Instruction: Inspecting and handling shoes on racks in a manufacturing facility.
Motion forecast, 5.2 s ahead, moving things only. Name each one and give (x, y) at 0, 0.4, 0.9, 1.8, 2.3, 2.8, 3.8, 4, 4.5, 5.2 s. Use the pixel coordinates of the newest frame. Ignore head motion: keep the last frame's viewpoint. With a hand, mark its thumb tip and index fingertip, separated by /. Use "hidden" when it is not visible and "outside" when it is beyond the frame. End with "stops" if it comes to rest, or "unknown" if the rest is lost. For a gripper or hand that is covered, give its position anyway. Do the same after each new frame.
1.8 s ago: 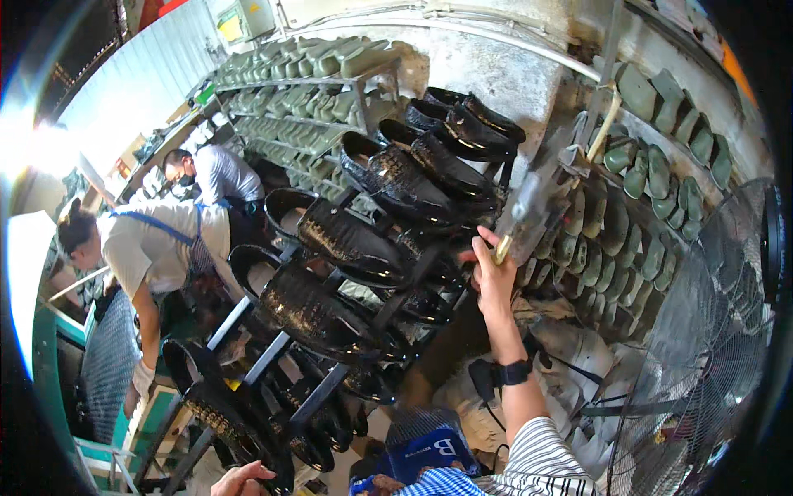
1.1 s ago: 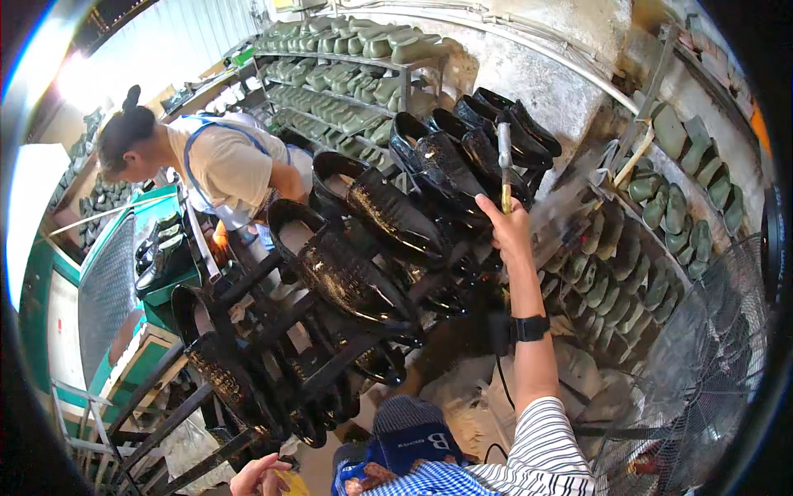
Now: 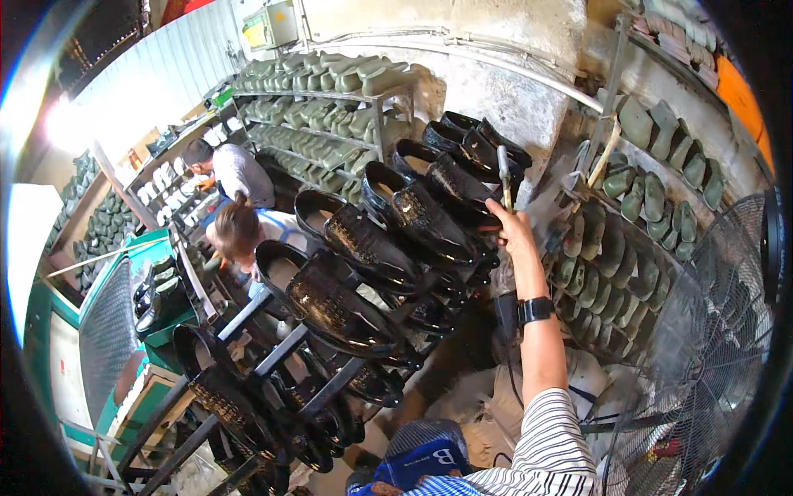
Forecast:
brush with a grey head and wooden handle: (504, 177) (551, 215) (545, 215) (459, 159) (507, 170) (547, 239) (456, 427) (447, 459) (444, 483) (481, 495)
glossy black textured loafer: (446, 179) (487, 177) (465, 171) (451, 184) (451, 184) (451, 184) hidden hidden hidden hidden
left hand: outside (304, 465)/(308, 465) (302, 438)/(305, 437) (297, 431)/(299, 429) (295, 435)/(297, 432) outside outside outside outside outside
right hand: (489, 201)/(499, 216) (514, 230)/(529, 233) (508, 226)/(517, 228) (475, 173)/(479, 177) (523, 191)/(528, 202) (541, 266)/(535, 261) (461, 442)/(453, 444) (451, 468)/(447, 472) (453, 491)/(451, 495) outside

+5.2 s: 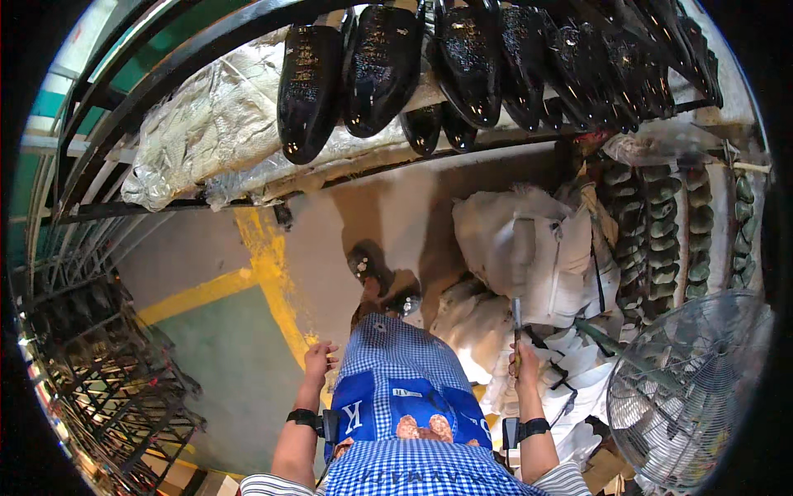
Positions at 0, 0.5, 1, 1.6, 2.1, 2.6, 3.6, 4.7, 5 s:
brush with a grey head and wooden handle: (517, 325) (516, 330) (510, 332) (501, 320) (501, 304) (534, 265) (539, 264) (450, 265) (425, 277)
left hand: (325, 346)/(330, 342) (327, 327)/(332, 326) (332, 319)/(336, 318) (312, 291)/(318, 288) (293, 267)/(297, 265) (337, 266)/(338, 266) (411, 246)/(410, 249) (402, 264)/(403, 267) (373, 286)/(372, 289)
right hand: (522, 343)/(513, 347) (519, 348)/(511, 352) (513, 349)/(504, 354) (501, 339)/(493, 342) (497, 322)/(488, 326) (532, 283)/(523, 289) (535, 281)/(529, 284) (455, 287)/(451, 290) (431, 297)/(428, 298)

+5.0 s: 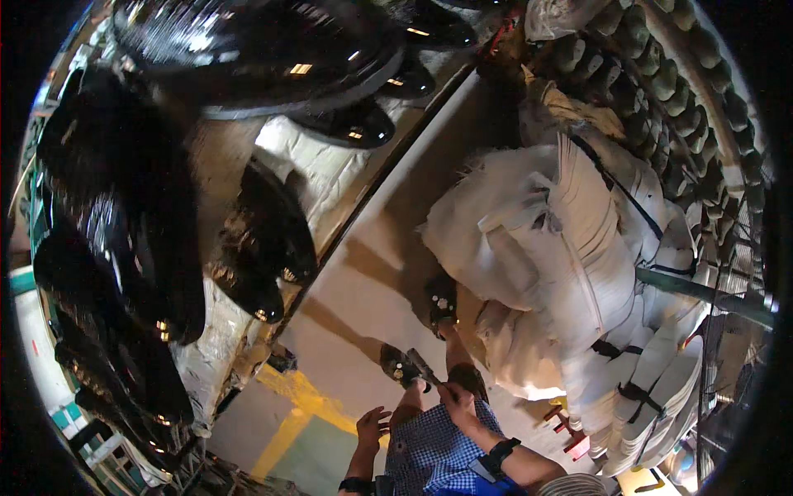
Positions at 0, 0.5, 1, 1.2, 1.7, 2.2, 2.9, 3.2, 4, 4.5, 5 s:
brush with a grey head and wooden handle: (425, 370) (410, 393) (420, 399) (465, 398) (472, 379) (502, 374) hidden hidden hidden hidden hidden
left hand: (379, 410)/(383, 407) (368, 418)/(376, 414) (330, 442)/(335, 433) (323, 452)/(327, 444) (341, 472)/(347, 472) (326, 456)/(331, 449) (317, 447)/(324, 448) (302, 428)/(310, 430) outside outside outside
right hand: (442, 390)/(441, 389) (431, 407)/(433, 403) (445, 404)/(447, 410) (482, 396)/(481, 402) (498, 386)/(498, 393) (522, 372)/(521, 376) unknown

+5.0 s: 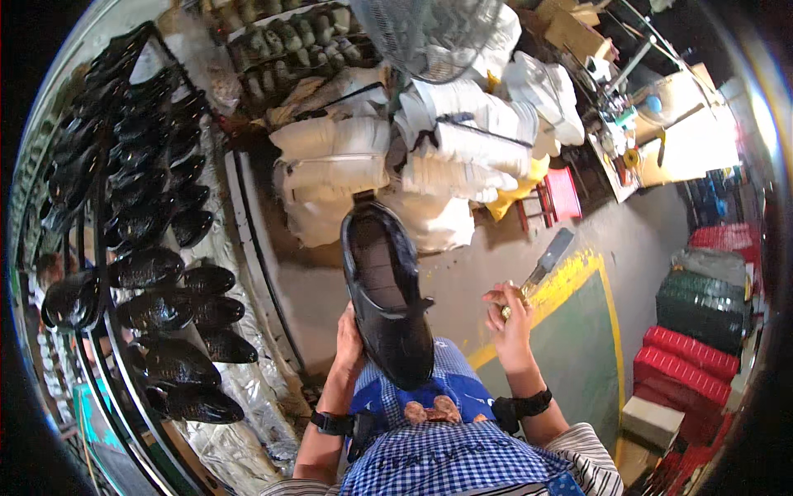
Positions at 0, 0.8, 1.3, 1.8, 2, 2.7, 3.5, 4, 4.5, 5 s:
brush with a grey head and wooden handle: (541, 268) (613, 313) (609, 257) (615, 208) (613, 195) (601, 153) stops
black leather ankle boot: (388, 295) (547, 270) (555, 233) (577, 199) (577, 195) (588, 192) (613, 168) (620, 181) (630, 200) (644, 203)
left hand: (352, 302)/(374, 294) (544, 258)/(547, 262) (553, 218)/(556, 227) (576, 183)/(577, 191) (576, 177)/(575, 185) (590, 176)/(589, 183) (612, 159)/(610, 166) (615, 171)/(615, 177) (623, 187)/(625, 195) (640, 194)/(640, 204)
right hand: (512, 285)/(502, 288) (609, 317)/(605, 317) (619, 268)/(615, 269) (622, 210)/(618, 210) (618, 197)/(617, 198) (609, 158)/(608, 159) (629, 161)/(627, 162) (638, 172)/(636, 172) (650, 193)/(650, 196) (667, 203)/(670, 206)

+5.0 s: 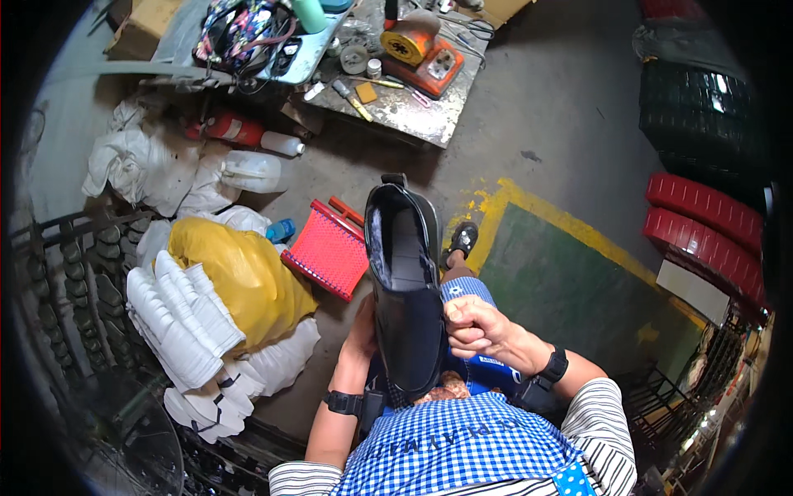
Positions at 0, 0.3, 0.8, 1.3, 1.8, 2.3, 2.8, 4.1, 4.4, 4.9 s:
black leather ankle boot: (406, 291) (462, 263) (438, 200) (479, 166) (463, 149) (479, 146) (428, 142) (414, 164) (434, 157) (487, 119)
left hand: (378, 290)/(402, 288) (427, 275)/(451, 270) (451, 225)/(467, 217) (417, 181)/(402, 166) (439, 155)/(438, 161) (424, 129)/(428, 133) (465, 219)/(451, 202) (427, 177)/(399, 175) (424, 171)/(419, 174) (403, 193)/(408, 194)
right hand: (452, 311)/(462, 322) (551, 324)/(557, 333) (561, 262)/(535, 205) (532, 230)/(535, 178) (514, 217)/(524, 170) (528, 209)/(540, 165) (524, 208)/(519, 161) (489, 197)/(482, 181) (477, 196)/(496, 170) (511, 128)/(525, 140)

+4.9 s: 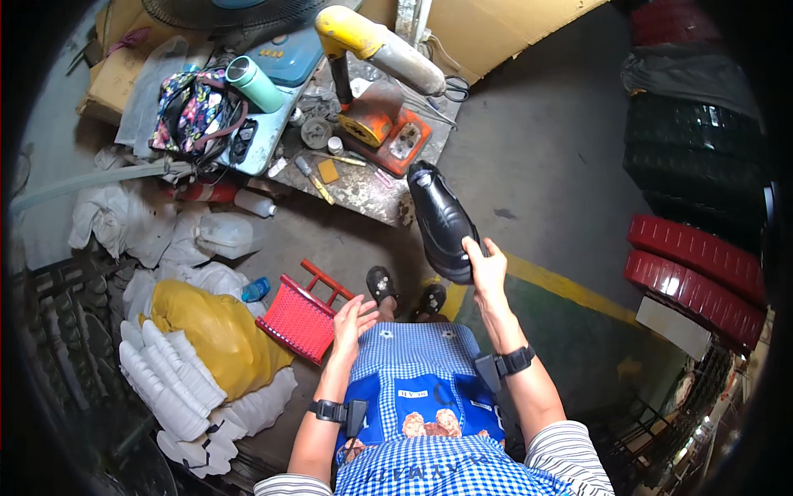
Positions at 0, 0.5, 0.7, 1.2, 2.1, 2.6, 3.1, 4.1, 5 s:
black leather ankle boot: (444, 223) (457, 150) (460, 139) (470, 151) (456, 301) (447, 311) (454, 351) (533, 275) (480, 145)
left hand: (356, 301)/(363, 296) (337, 309)/(342, 304) (334, 307)/(339, 302) (331, 301)/(337, 295) (390, 243)/(410, 254) (383, 272)/(402, 275) (398, 276)/(431, 275) (496, 269)/(490, 259) (385, 272)/(393, 267)
right hand: (466, 240)/(485, 240) (473, 158)/(495, 171) (475, 144)/(499, 158) (504, 169)/(496, 178) (520, 331)/(503, 330) (512, 320)/(486, 322) (520, 344)/(511, 309) (547, 319)/(552, 307) (485, 152)/(490, 148)

